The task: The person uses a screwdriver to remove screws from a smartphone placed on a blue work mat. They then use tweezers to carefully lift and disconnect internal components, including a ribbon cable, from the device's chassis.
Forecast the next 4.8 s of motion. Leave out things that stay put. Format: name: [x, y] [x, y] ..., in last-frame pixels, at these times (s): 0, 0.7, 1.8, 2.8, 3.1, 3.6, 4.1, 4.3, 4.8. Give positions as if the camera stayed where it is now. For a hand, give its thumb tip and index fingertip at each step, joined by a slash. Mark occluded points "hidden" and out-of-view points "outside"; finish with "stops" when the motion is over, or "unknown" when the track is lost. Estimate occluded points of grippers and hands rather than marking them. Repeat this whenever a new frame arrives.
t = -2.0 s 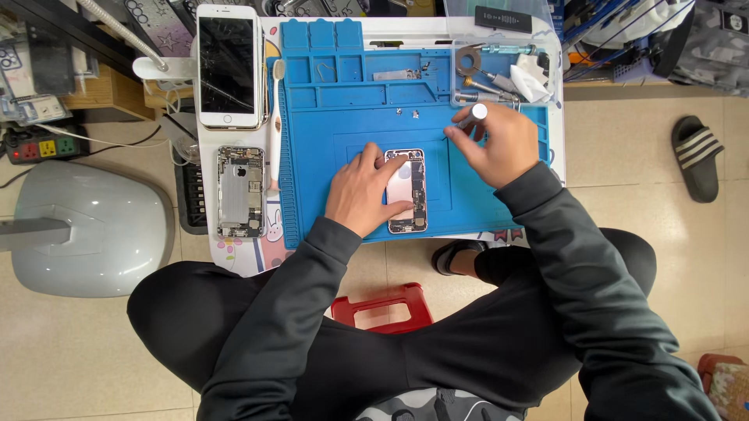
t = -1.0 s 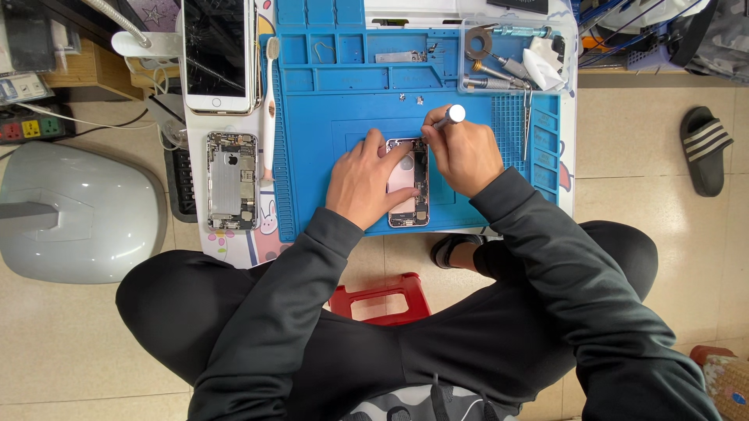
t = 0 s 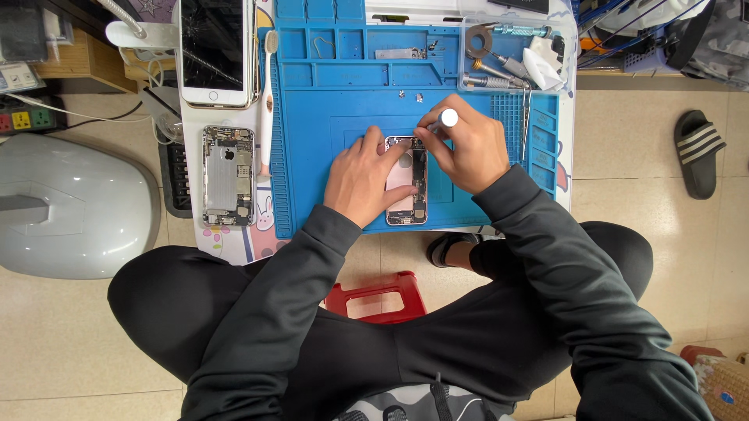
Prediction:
silver precision screwdriver with ringed shaft: [438, 125] [437, 125] [429, 128] [428, 128] [427, 127] [430, 121] [453, 110] [453, 112] [443, 116]
left hand: [413, 191]/[405, 148] [413, 191]/[406, 147] [413, 191]/[406, 147] [413, 190]/[406, 146] [413, 192]/[406, 146] [414, 190]/[407, 147] [408, 165]/[399, 141] [406, 158]/[401, 145] [411, 157]/[405, 155]
right hand: [421, 125]/[423, 124] [425, 130]/[424, 123] [426, 122]/[422, 113] [424, 125]/[425, 115] [426, 124]/[422, 114] [434, 116]/[436, 94] [467, 99]/[485, 69] [470, 100]/[489, 69] [460, 101]/[476, 74]

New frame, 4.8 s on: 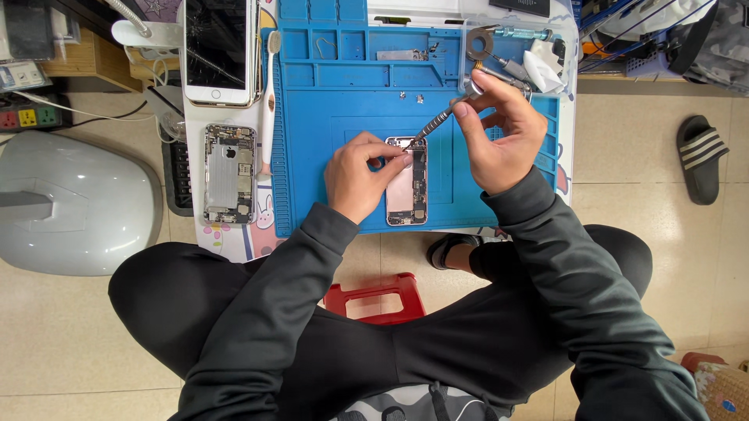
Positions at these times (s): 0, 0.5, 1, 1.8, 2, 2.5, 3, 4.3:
silver precision screwdriver with ringed shaft: [442, 117] [445, 116] [451, 110] [531, 31] [519, 37] stops
metal tweezers: [527, 125] [527, 125] [527, 125] [527, 125] [527, 125] [527, 125] [489, 123] [482, 159]
left hand: [411, 157]/[404, 156] [405, 154]/[401, 159] [408, 152]/[405, 150] [408, 154]/[407, 150] [409, 156]/[407, 153] [407, 150]/[410, 142] [413, 150]/[411, 142] [414, 154]/[415, 151]
right hand: [459, 102]/[475, 76] [463, 99]/[481, 70] [467, 95]/[484, 67] [569, 28]/[577, 25] [564, 31]/[568, 29] [538, 105]/[540, 107] [489, 106]/[498, 75] [437, 153]/[438, 156]

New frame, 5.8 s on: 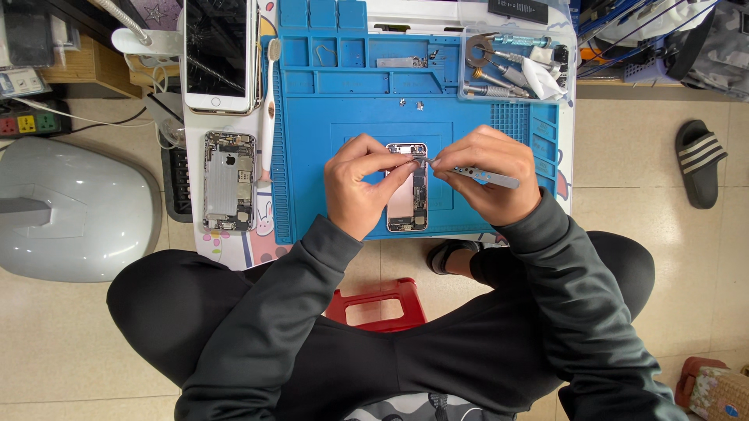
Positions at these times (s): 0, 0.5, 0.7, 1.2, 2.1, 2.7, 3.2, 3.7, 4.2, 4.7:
metal tweezers: [475, 173] [472, 172] [475, 166] [476, 119] [431, 112] [423, 110] [434, 115] [512, 158] [480, 163] [501, 156]
left hand: [413, 161]/[413, 156] [417, 164]/[413, 158] [420, 167]/[416, 158] [402, 176]/[395, 151] [405, 181]/[401, 158] [406, 180]/[401, 158] [405, 182]/[401, 158] [404, 181]/[403, 158] [406, 180]/[404, 157] [414, 186]/[402, 149]
right hand: [434, 166]/[434, 172] [431, 166]/[432, 171] [434, 160]/[435, 165] [449, 116]/[448, 113] [419, 108]/[417, 104] [418, 105]/[414, 101] [418, 108]/[416, 102] [507, 145]/[501, 132] [500, 148]/[490, 140] [523, 85]/[518, 78]

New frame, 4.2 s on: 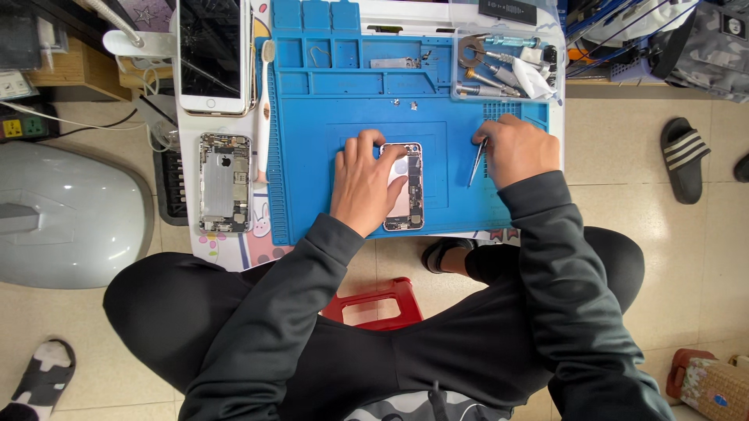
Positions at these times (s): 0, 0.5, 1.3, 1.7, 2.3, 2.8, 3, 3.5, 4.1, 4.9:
opened pink smartphone chassis: [403, 187] [403, 187] [401, 186] [402, 185] [402, 184] [408, 184] [411, 180] [415, 177] [405, 182] [406, 182]
metal tweezers: [479, 158] [492, 130] stops
gray-handled screwdriver: [507, 76] [507, 76] [504, 75] [507, 75] [544, 53] [441, 128] [455, 126] [465, 131] [465, 119] [450, 134]
crumpled white tissue: [532, 80] [532, 80] [526, 73] [522, 69] [522, 57] [536, 67] stops
left hand: [402, 178]/[400, 156] [410, 184]/[398, 147] [399, 240]/[401, 171] [402, 234]/[403, 171] [403, 229]/[408, 174] [409, 233]/[411, 170] [415, 229]/[409, 168] [423, 222]/[409, 164] [406, 232]/[405, 170] [425, 220]/[419, 155]
right hand: [493, 146]/[484, 138] [515, 84]/[510, 77] [513, 81]/[515, 74] [499, 73]/[504, 60] [550, 53]/[538, 39] [451, 143]/[424, 144] [456, 139]/[438, 136] [472, 126]/[454, 98] [441, 126]/[443, 127] [442, 151]/[453, 104]

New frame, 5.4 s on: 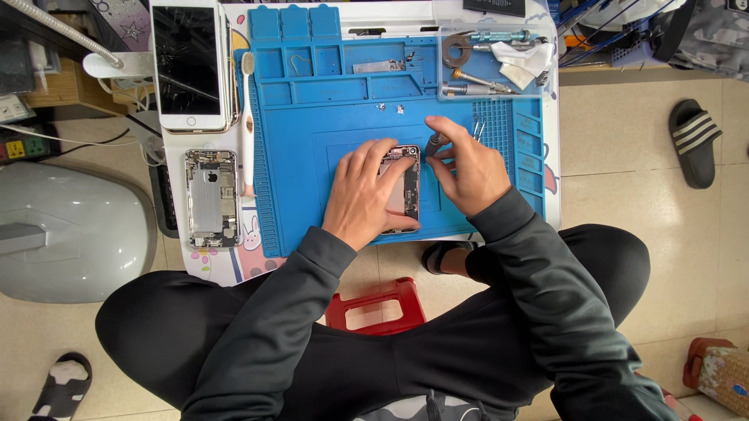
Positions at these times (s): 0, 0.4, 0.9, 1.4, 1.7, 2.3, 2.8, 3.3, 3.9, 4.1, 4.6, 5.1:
opened pink smartphone chassis: [399, 189] [398, 188] [396, 188] [396, 189] [395, 189] [400, 180] [393, 171] [368, 158] [387, 153] [384, 144] [391, 136] [395, 140]
gray-handled screwdriver: [437, 141] [436, 139] [436, 136] [436, 132] [434, 131] [434, 138] [435, 134] [412, 157] [416, 146] [421, 144] [402, 162] [395, 159]
left hand: [421, 227]/[409, 164] [422, 227]/[407, 161] [421, 225]/[403, 161] [400, 243]/[408, 175] [400, 242]/[405, 179] [415, 222]/[394, 173] [403, 196]/[393, 159] [357, 153]/[347, 123] [397, 180]/[390, 138] [377, 169]/[376, 132] [373, 153]/[374, 122] [368, 154]/[381, 139]
right hand: [433, 156]/[430, 117] [433, 155]/[430, 112] [432, 151]/[438, 110] [431, 147]/[440, 101] [429, 148]/[438, 102] [429, 152]/[435, 104] [434, 148]/[434, 105] [402, 181]/[412, 122] [400, 168]/[426, 107] [412, 161]/[437, 102] [395, 176]/[405, 145] [395, 166]/[401, 141]

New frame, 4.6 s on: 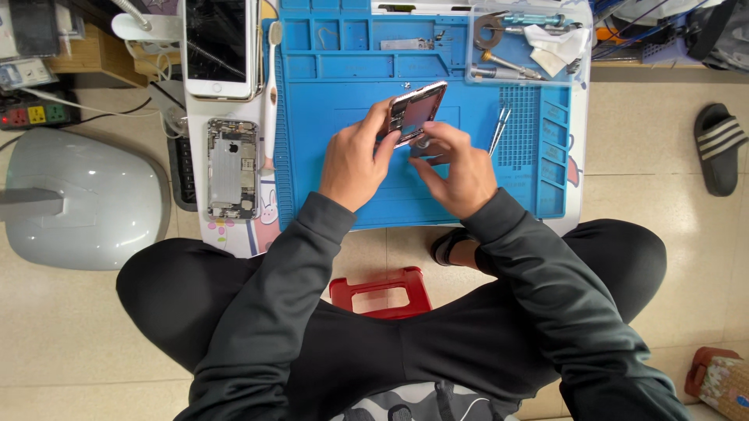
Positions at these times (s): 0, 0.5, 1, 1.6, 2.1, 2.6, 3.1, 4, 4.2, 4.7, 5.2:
gray-handled screwdriver: [425, 143] [419, 138] [411, 126] [414, 124] [411, 126] [407, 127] [403, 130] [399, 129] stops
left hand: [396, 132]/[400, 99] [392, 131]/[405, 117] [391, 126]/[403, 105] [391, 128]/[403, 103] [393, 128]/[403, 102] [390, 130]/[401, 117] [380, 140]/[400, 118] stops
right hand: [416, 157]/[429, 124] [418, 146]/[427, 119] [412, 135]/[420, 109] [416, 131]/[424, 105] [413, 135]/[419, 110] [406, 127]/[408, 120] [405, 127]/[401, 122] [400, 125]/[400, 121] [403, 129]/[397, 124] [395, 135]/[392, 130] [397, 131]/[393, 128]

